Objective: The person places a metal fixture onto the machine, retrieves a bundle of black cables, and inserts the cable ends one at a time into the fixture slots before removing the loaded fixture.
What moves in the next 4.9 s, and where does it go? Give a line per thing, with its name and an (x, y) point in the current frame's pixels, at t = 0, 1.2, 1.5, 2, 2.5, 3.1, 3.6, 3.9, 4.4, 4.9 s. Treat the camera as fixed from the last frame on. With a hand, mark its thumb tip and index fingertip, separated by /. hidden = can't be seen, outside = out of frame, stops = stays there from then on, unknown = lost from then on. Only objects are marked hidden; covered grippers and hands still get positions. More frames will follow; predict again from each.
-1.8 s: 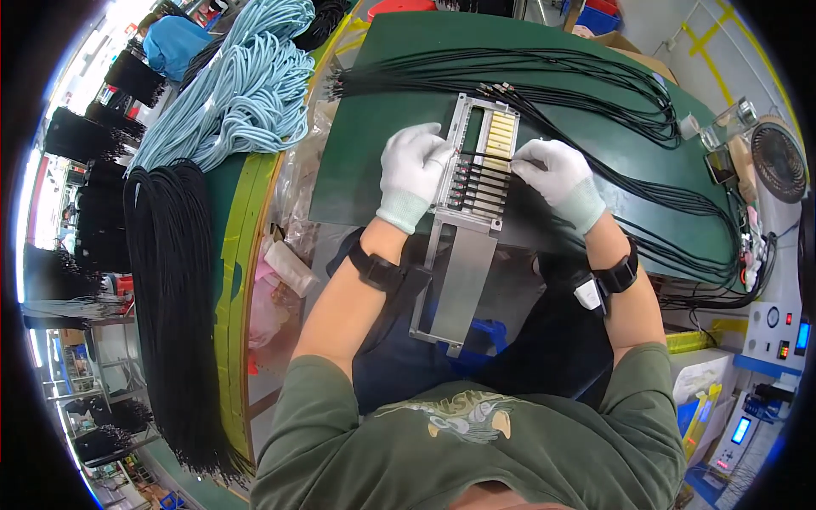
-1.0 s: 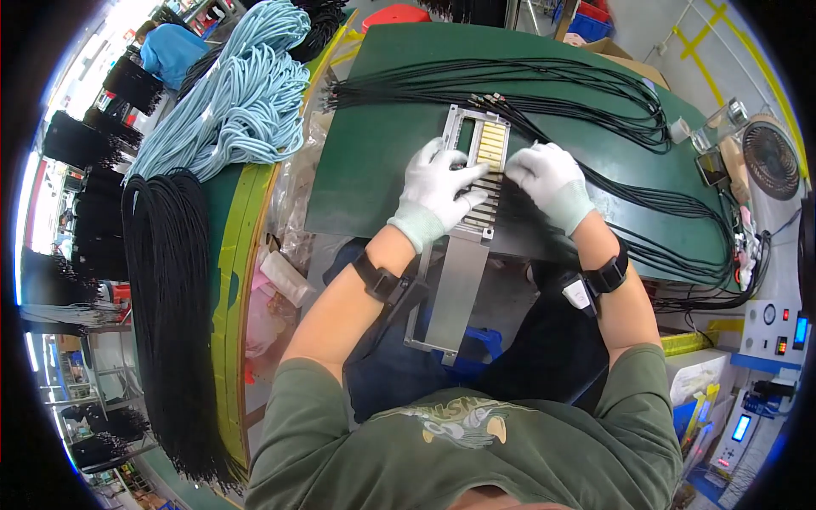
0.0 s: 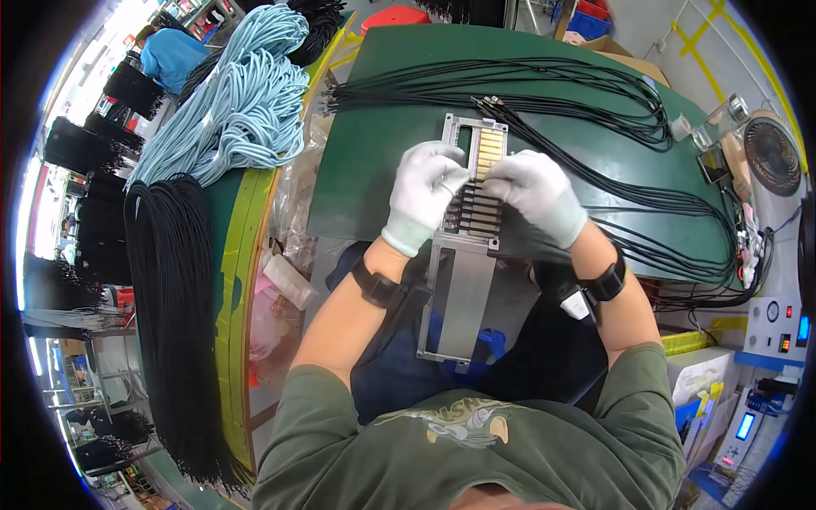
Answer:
black cable with connector: hidden (644, 193) (641, 193) (637, 222) (636, 220) hidden hidden hidden hidden hidden
left hand: (466, 176)/(460, 172) (487, 194)/(488, 169) (465, 161)/(459, 159) (462, 163)/(455, 160) (440, 156)/(440, 151) (484, 184)/(487, 164) (468, 162)/(465, 152) (458, 150)/(451, 153) (443, 146)/(439, 141) (441, 149)/(440, 144)
right hand: (496, 188)/(495, 175) (535, 136)/(542, 131) (537, 145)/(541, 135) (498, 175)/(499, 165) (516, 165)/(519, 163) (527, 139)/(532, 135) (541, 134)/(547, 132) (512, 156)/(516, 147) (520, 164)/(519, 158) (528, 158)/(530, 154)

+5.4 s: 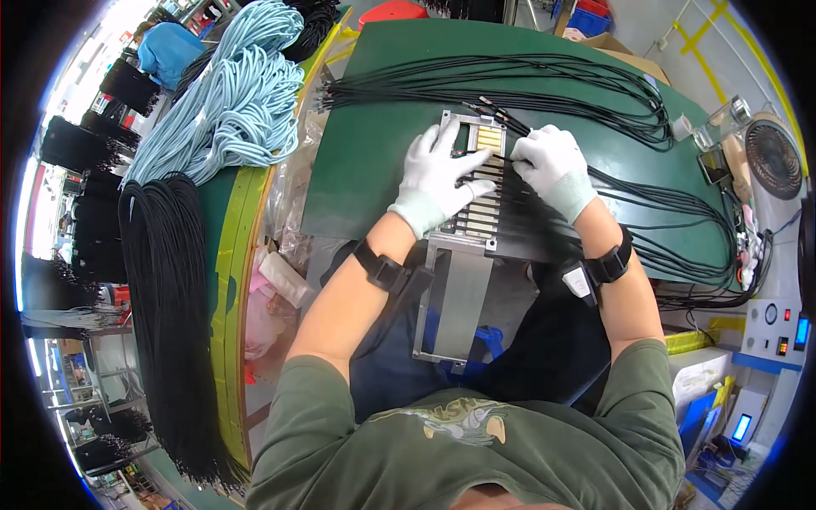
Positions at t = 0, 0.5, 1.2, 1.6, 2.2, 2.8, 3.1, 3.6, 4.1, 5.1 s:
left hand: (482, 173)/(483, 151) (478, 168)/(475, 154) (441, 139)/(439, 135) (476, 163)/(473, 148) (475, 149)/(471, 139) (445, 133)/(441, 128) (442, 134)/(439, 131) (477, 156)/(479, 135) (482, 164)/(485, 142) (443, 127)/(440, 125)
right hand: (520, 160)/(522, 155) (530, 131)/(535, 125) (524, 149)/(526, 144) (518, 158)/(520, 153) (531, 135)/(535, 129) (517, 148)/(517, 141) (523, 145)/(523, 144) (517, 147)/(520, 146) (533, 130)/(541, 128) (513, 139)/(513, 130)

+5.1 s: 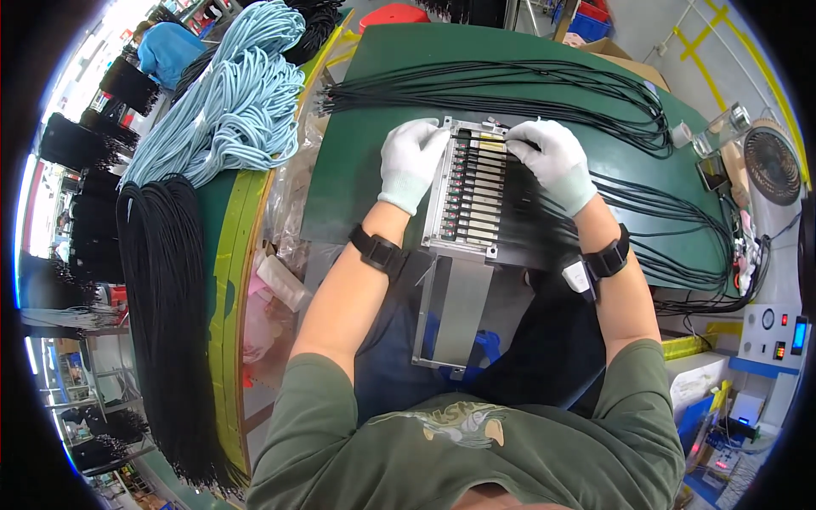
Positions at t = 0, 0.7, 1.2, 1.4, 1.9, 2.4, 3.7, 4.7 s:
hinged metal slotted fixture: (462, 240) (463, 240) (461, 239) (462, 239) (461, 237) (461, 239) (465, 237) (474, 175)
left hand: (444, 133)/(441, 131) (466, 148)/(466, 129) (474, 155)/(470, 135) (467, 142)/(462, 136) (442, 128)/(440, 129) (440, 131)/(437, 132) (424, 144)/(431, 137) (431, 142)/(437, 137)
right hand: (514, 146)/(514, 137) (517, 145)/(520, 142) (525, 139)/(523, 129) (501, 152)/(497, 137) (512, 140)/(512, 132) (524, 133)/(522, 128) (475, 324)/(439, 318) (539, 223)/(542, 196)

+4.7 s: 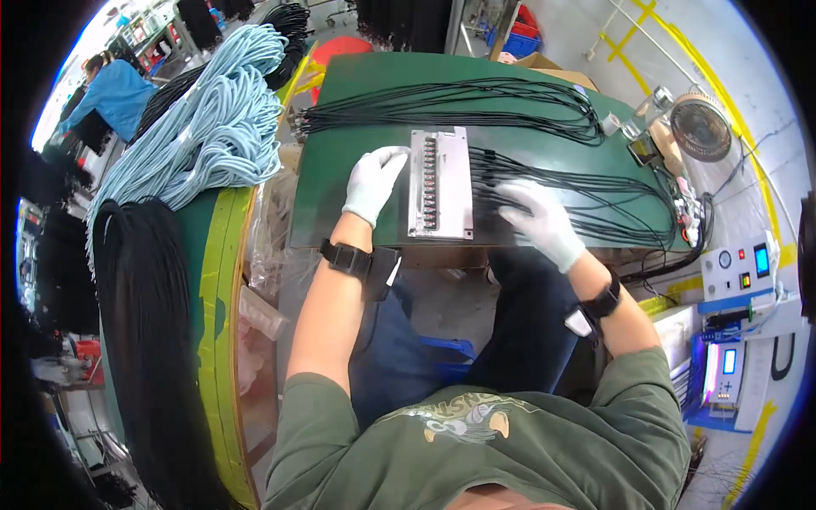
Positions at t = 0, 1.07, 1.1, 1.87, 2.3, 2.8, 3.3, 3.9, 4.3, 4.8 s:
hinged metal slotted fixture: (441, 184) (443, 190) (444, 190) (435, 198) (432, 199) (429, 200) (426, 201) (445, 200) stops
left hand: (400, 160)/(404, 156) (444, 171)/(431, 139) (444, 172)/(431, 140) (392, 245)/(370, 204) (367, 346)/(317, 312) (384, 338)/(358, 313) (598, 470)/(645, 414) (652, 485)/(667, 462) (636, 414)/(649, 393) (558, 350)/(560, 341)
right hand: (503, 214)/(502, 193) (559, 284)/(563, 269) (559, 284)/(563, 268) (483, 199)/(475, 170) (415, 174)/(415, 145) (408, 177)/(403, 148) (439, 208)/(437, 172) (554, 280)/(564, 253) (620, 308)/(628, 291) (674, 431)/(669, 438)

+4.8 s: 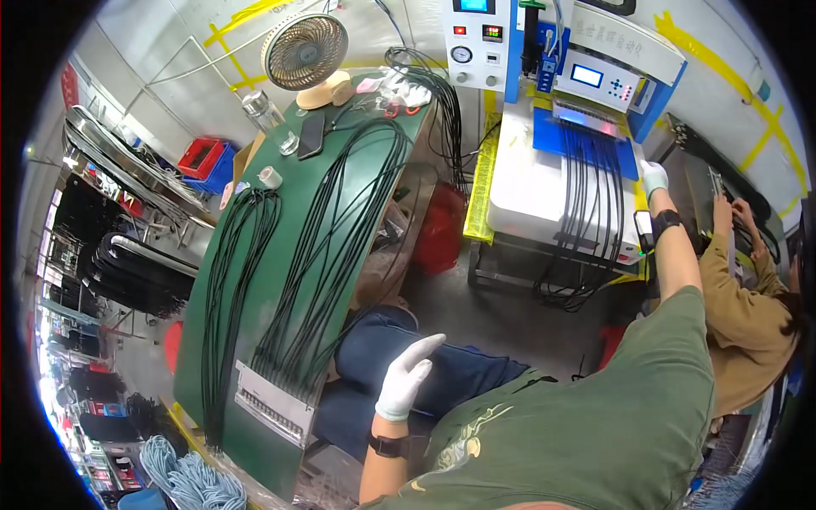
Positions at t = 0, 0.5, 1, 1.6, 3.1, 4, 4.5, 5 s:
hinged metal slotted fixture: (274, 403) (274, 403) (274, 403) (252, 392) (707, 92) (583, 172) (583, 175) (589, 173)
hinged metal slotted fixture: (589, 120) (593, 170) (561, 153) (298, 398) (269, 342) (263, 361) stops
bundle of black cables: (329, 255) (329, 255) (329, 255) (329, 255) (667, 252) (570, 248) (569, 257) (574, 251)
bundle of black cables: (587, 217) (594, 233) (560, 259) (361, 370) (365, 333) (356, 353) stops
left hand: (430, 363)/(435, 340) (414, 363)/(422, 343) (418, 342)/(414, 314) (316, 426)/(305, 408) (253, 381)/(258, 369) (248, 393)/(256, 381) stops
right hand: (634, 159)/(640, 163) (624, 162)/(632, 164) (602, 129)/(592, 125) (239, 361)/(229, 349) (724, 125)/(696, 120) (607, 162)/(613, 162) (608, 164)/(621, 169) (642, 242)/(638, 217)

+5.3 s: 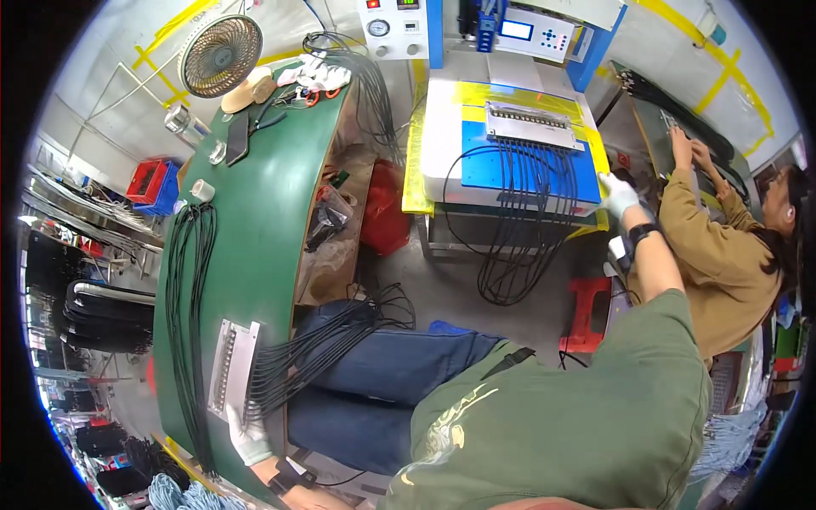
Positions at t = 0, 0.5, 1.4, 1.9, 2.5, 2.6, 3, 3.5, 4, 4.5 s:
hinged metal slotted fixture: (233, 371) (254, 359) (241, 392) (259, 384) (265, 381) (265, 383) (259, 404) (262, 407) stops
bundle of black cables: (326, 342) (314, 350) (280, 434) (304, 331) (282, 358) (292, 360) (292, 314) (272, 424) (179, 379) (182, 385)
left hand: (227, 408)/(228, 394) (268, 405)/(246, 403) (219, 470)/(193, 459) (280, 431)/(239, 435) (285, 400)/(241, 395) (287, 401)/(243, 397) (311, 393)/(259, 372) (217, 466)/(230, 455) (193, 493)/(193, 478) (261, 469)/(258, 471)
right hand: (601, 196)/(600, 170) (281, 240)/(288, 247) (263, 442)/(224, 416) (322, 319)/(313, 312) (291, 358)/(300, 362) (311, 357)/(318, 361) (318, 322)/(328, 334) (349, 338)/(334, 339) (172, 239)/(157, 245) (272, 378)/(236, 378)

